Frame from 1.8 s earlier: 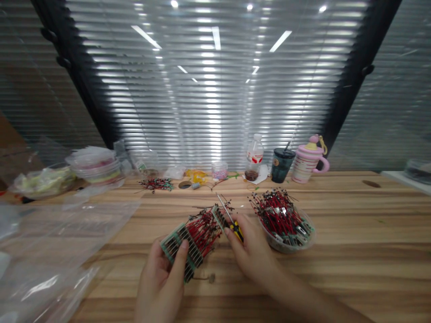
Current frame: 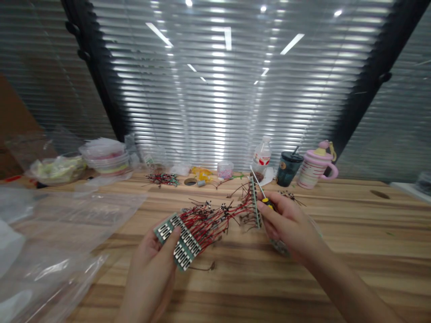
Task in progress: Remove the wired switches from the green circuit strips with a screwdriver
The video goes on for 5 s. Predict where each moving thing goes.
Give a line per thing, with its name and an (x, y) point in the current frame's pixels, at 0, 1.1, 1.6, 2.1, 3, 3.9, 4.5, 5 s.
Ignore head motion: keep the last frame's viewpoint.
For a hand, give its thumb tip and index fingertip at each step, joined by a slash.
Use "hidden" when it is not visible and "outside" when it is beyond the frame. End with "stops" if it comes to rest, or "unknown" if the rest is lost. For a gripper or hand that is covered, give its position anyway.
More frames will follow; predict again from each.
yellow and black screwdriver: (265, 199) (266, 197) (262, 201) (258, 206) (254, 209) (239, 228) (240, 235) (217, 282)
stack of green circuit strips with red wires: (187, 234) (180, 229) (186, 230) (180, 227) (185, 225) (185, 242) (175, 234) (167, 226)
single green circuit strip with red wires: (253, 205) (256, 202) (252, 205) (248, 207) (242, 212) (228, 239) (226, 242) (206, 271)
left hand: (185, 223)/(182, 209) (182, 217)/(181, 208) (182, 216)/(188, 205) (182, 214)/(182, 203) (174, 217)/(184, 205) (179, 221)/(171, 213) (198, 255)/(207, 253) (190, 250)/(200, 233)

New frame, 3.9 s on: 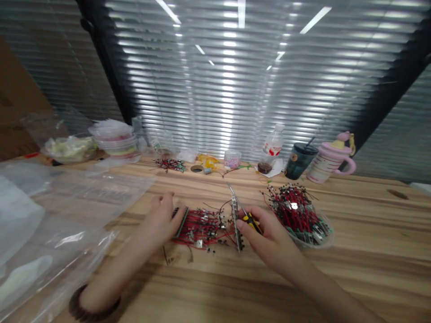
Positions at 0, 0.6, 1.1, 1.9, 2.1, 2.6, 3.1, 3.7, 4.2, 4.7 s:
yellow and black screwdriver: (246, 216) (246, 223) (221, 264) (222, 209) (227, 210) (223, 220) (224, 224) (223, 221) (226, 224) (227, 220)
stack of green circuit strips with red wires: (191, 225) (183, 217) (194, 206) stops
single green circuit strip with red wires: (234, 226) (232, 229) (211, 253) (199, 264) (199, 264) (198, 278) (203, 280) (205, 286) (208, 285) (205, 280)
left hand: (185, 205)/(177, 196) (203, 238)/(212, 237) (195, 233)/(205, 218) (193, 226)/(201, 221) (194, 219)/(202, 215) (203, 225)/(208, 219) (207, 249)/(207, 249) (204, 247)/(203, 248) (204, 254)/(213, 245) (203, 251)/(214, 227)
right hand: (236, 220)/(235, 216) (231, 231)/(232, 221) (215, 279)/(210, 267) (212, 224)/(213, 222) (216, 226)/(215, 216) (212, 235)/(211, 231) (219, 238)/(214, 234) (218, 229)/(213, 229) (221, 235)/(212, 232) (221, 232)/(215, 227)

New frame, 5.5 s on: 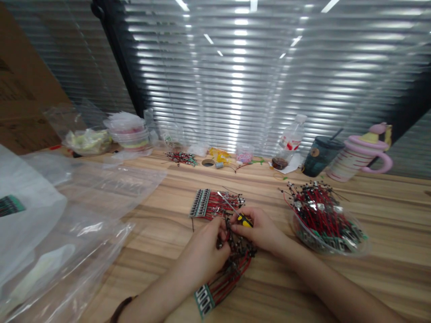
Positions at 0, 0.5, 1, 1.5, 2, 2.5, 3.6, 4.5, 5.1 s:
single green circuit strip with red wires: (220, 282) (221, 276) (218, 277) (220, 278) (220, 283) (222, 286) (221, 291) (220, 282) (222, 280)
left hand: (221, 244)/(228, 239) (228, 230)/(232, 234) (232, 234)/(230, 226) (223, 240)/(225, 231) (226, 241)/(230, 241) (227, 243)/(229, 241) (226, 241)/(234, 232) (229, 238)/(231, 228) (228, 237)/(226, 229)
right hand: (230, 229)/(230, 226) (232, 223)/(233, 220) (232, 224)/(233, 223) (230, 225)/(233, 224) (237, 231)/(230, 231) (237, 234)/(236, 238) (235, 234)/(234, 236) (238, 231)/(232, 231) (231, 231)/(229, 232)

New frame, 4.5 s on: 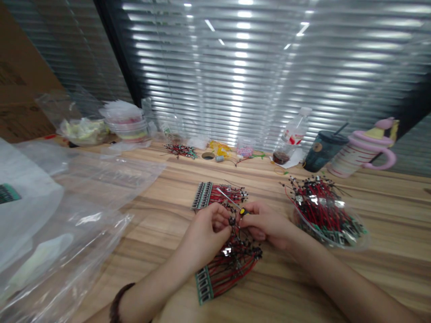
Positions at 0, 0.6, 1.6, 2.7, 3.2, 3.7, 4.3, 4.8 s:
yellow and black screwdriver: (242, 211) (240, 215) (237, 217) (239, 226) (244, 232) (240, 221) (244, 210) (250, 210)
stack of green circuit strips with red wires: (212, 195) (212, 195) (212, 195) (212, 195) (212, 195) (212, 195) (215, 198) (183, 181)
single green circuit strip with red wires: (219, 273) (221, 271) (215, 278) (208, 286) (197, 305) stops
left hand: (228, 230)/(230, 220) (228, 229)/(226, 222) (223, 236)/(230, 233) (200, 239)/(203, 243) (195, 254)/(200, 256) (191, 258)/(197, 266) (206, 219)/(222, 205) (192, 200)/(186, 195)
right hand: (238, 224)/(232, 223) (230, 224)/(228, 225) (229, 232)/(224, 226) (235, 251)/(232, 242) (236, 258)/(235, 255) (230, 235)/(229, 237) (233, 212)/(233, 217) (239, 214)/(241, 223)

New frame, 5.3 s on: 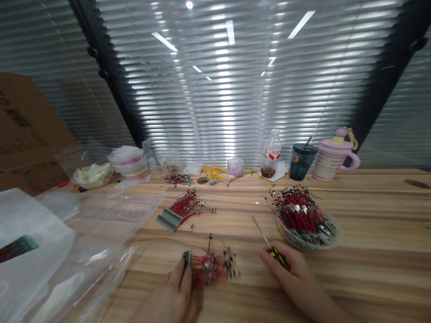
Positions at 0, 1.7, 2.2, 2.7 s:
yellow and black screwdriver: (273, 252) (270, 268) (265, 272) (259, 268)
single green circuit strip with red wires: (201, 267) (239, 262) (212, 236) (218, 241)
right hand: (262, 252)/(265, 265) (252, 276)/(245, 266) (265, 279)/(253, 264) (264, 275)/(256, 271)

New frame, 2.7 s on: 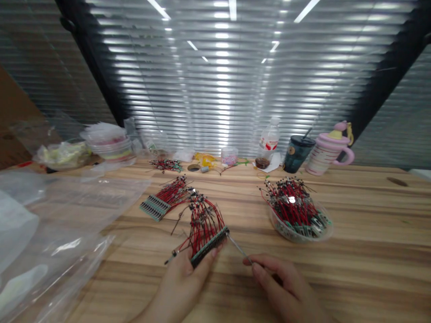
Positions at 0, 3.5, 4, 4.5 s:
yellow and black screwdriver: (248, 259) (277, 241) (317, 218) (339, 214)
right hand: (253, 266)/(244, 261) (264, 243)/(258, 244) (299, 220)/(300, 223) (318, 219)/(319, 207)

